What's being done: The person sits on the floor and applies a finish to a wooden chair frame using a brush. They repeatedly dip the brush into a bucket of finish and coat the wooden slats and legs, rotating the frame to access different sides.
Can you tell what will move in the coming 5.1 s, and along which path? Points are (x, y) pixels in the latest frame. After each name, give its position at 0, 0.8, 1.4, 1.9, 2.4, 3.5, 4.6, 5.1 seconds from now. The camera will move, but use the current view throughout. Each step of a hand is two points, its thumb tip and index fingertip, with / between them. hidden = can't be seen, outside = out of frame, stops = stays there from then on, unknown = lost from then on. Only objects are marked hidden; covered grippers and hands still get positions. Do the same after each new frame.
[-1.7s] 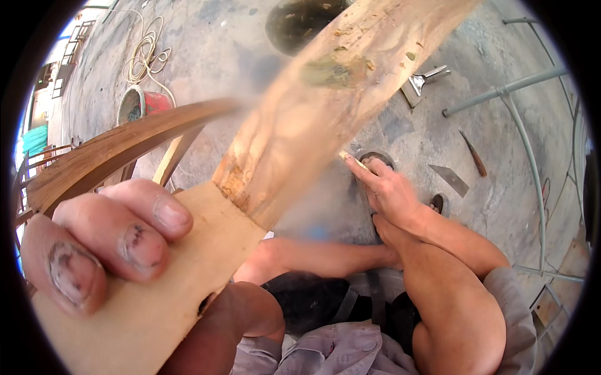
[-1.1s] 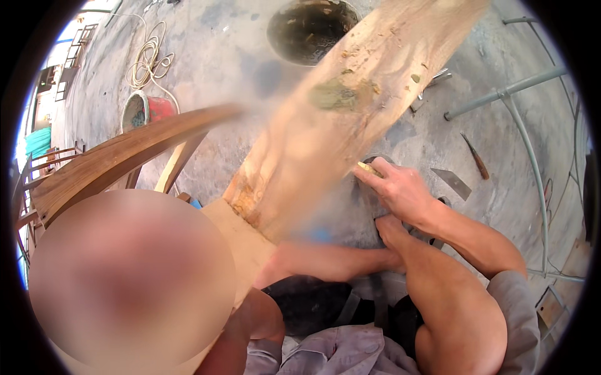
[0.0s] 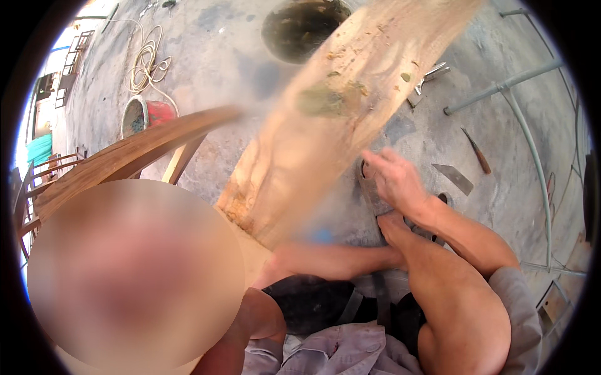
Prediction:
wooden chair frame with curved slats: (329, 108) (390, 17) outside (315, 36) (311, 28) (269, 77) (272, 80) (281, 83)
thin wooden applicator brush: hidden (305, 34) (301, 45) (298, 51) (305, 57) (355, 138) (357, 153) (353, 150)
left hand: outside/(52, 283) outside/(73, 329) (91, 370)/(53, 258) (99, 272)/(143, 259) (94, 280)/(112, 242) unknown
right hand: (379, 169)/(367, 153) (326, 32)/(326, 34) (309, 45)/(307, 48) (311, 44)/(310, 47) (311, 56)/(313, 48) (381, 158)/(361, 134) (379, 170)/(350, 148) (376, 165)/(349, 146)

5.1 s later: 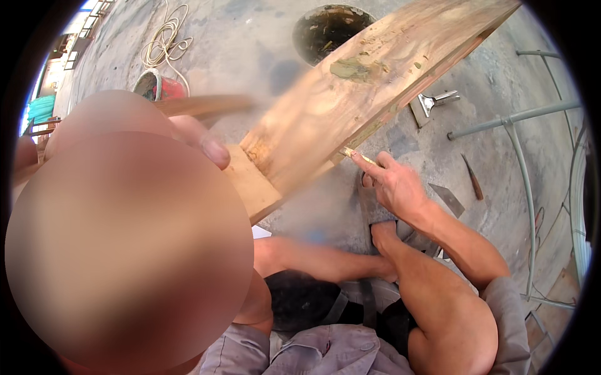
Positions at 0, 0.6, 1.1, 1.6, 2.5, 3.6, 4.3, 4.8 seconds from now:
wooden chair frame with curved slats: (357, 80) (356, 79) (349, 79) (349, 85) (344, 86) (356, 87) (356, 88) (352, 91)
thin wooden applicator brush: (360, 157) (355, 165) (356, 167) (356, 164) (365, 163) (360, 145) (368, 161) (384, 148)
right hand: (379, 174)/(358, 153) (373, 189)/(349, 162) (373, 195)/(348, 163) (373, 192)/(349, 161) (381, 188)/(360, 159) (377, 177)/(360, 149) (379, 167)/(372, 155) (388, 161)/(383, 139)

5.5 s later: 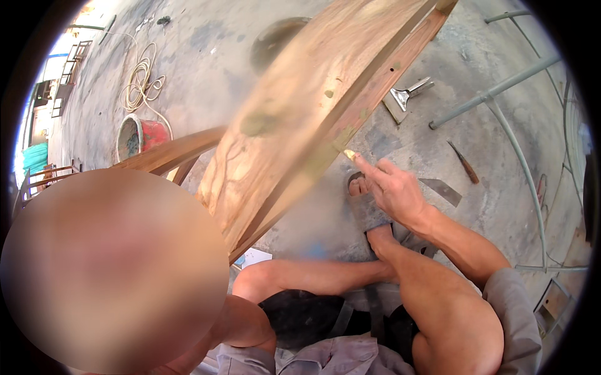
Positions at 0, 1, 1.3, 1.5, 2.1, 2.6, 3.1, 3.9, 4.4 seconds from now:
wooden chair frame with curved slats: (274, 124) (277, 123) (276, 123) (276, 124) (279, 125) (280, 127) (286, 129) (273, 70) (281, 67)
thin wooden applicator brush: (353, 157) (334, 165) (337, 174) (339, 168) (333, 168) (338, 177) (346, 165) (350, 199) (243, 252)
right hand: (373, 176)/(360, 152) (365, 188)/(338, 166) (364, 189)/(335, 170) (365, 186)/(336, 167) (361, 186)/(333, 173) (365, 190)/(338, 173) (365, 186)/(344, 162) (374, 220)/(350, 191) (288, 270)/(239, 227)

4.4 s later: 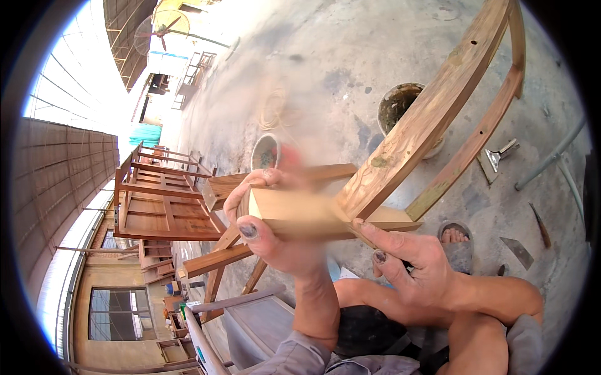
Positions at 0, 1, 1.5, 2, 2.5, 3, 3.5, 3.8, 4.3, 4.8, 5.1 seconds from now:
thin wooden applicator brush: (362, 237) (337, 232) (344, 239) (350, 228) (329, 228) (334, 241) (341, 247) (365, 230) (352, 240) (339, 240) (356, 231)
left hand: (226, 223)/(253, 181) (224, 225)/(251, 180) (221, 227)/(251, 180) (221, 231)/(251, 182) (223, 228)/(249, 182) (218, 228)/(250, 180) stops
right hand: (382, 256)/(364, 222) (362, 266)/(344, 234) (370, 266)/(353, 239) (372, 258)/(355, 225) (357, 276)/(339, 241) (347, 285)/(337, 249) (359, 282)/(347, 253) (374, 270)/(374, 228) (366, 272)/(361, 229) (370, 275)/(349, 239) (372, 268)/(362, 230)

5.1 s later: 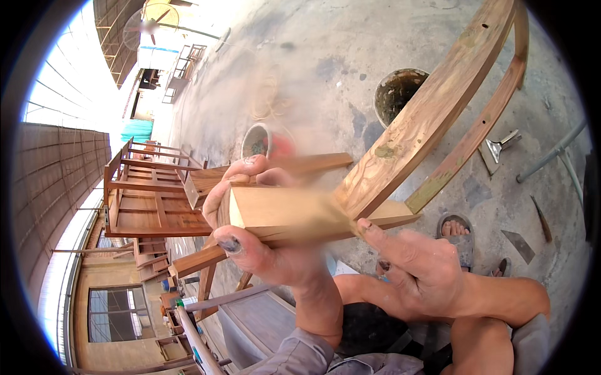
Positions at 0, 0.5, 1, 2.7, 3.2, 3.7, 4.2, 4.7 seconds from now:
wooden chair frame with curved slats: (400, 139) (403, 139) (404, 139) (383, 106) (386, 107) (382, 106) (391, 120) (387, 122)
thin wooden applicator brush: (357, 230) (340, 239) (454, 142) hidden hidden (421, 123) (377, 208) (341, 224)
left hand: (197, 238)/(232, 174) (197, 244)/(232, 176) (194, 246)/(226, 173) (186, 191)/(215, 141) (188, 192)/(213, 144) (192, 181)/(227, 135) (194, 192)/(230, 144) (209, 188)/(227, 151)
right hand: (375, 270)/(364, 229) (369, 275)/(360, 243) (475, 152)/(468, 144) (402, 114)/(398, 114) (405, 119)/(400, 115) (443, 126)/(436, 121) (405, 244)/(386, 211) (360, 253)/(340, 209)

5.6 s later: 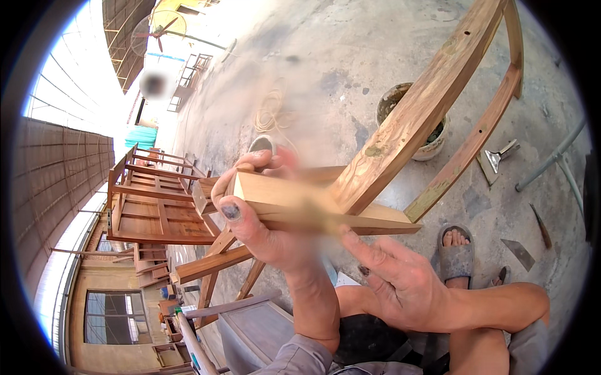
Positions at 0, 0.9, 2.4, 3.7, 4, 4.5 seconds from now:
thin wooden applicator brush: (335, 228) (346, 230) (341, 240) (346, 240) (348, 235) (362, 225)
left hand: (207, 210)/(243, 165) (204, 222)/(239, 170) (213, 224)/(243, 177) (208, 211)/(243, 167) (205, 218)/(245, 164) (205, 218)/(244, 165)
right hand: (371, 276)/(347, 233) (380, 294)/(370, 233) (384, 285)/(363, 241) (377, 279)/(361, 246) (369, 298)/(363, 245) (384, 270)/(376, 231)

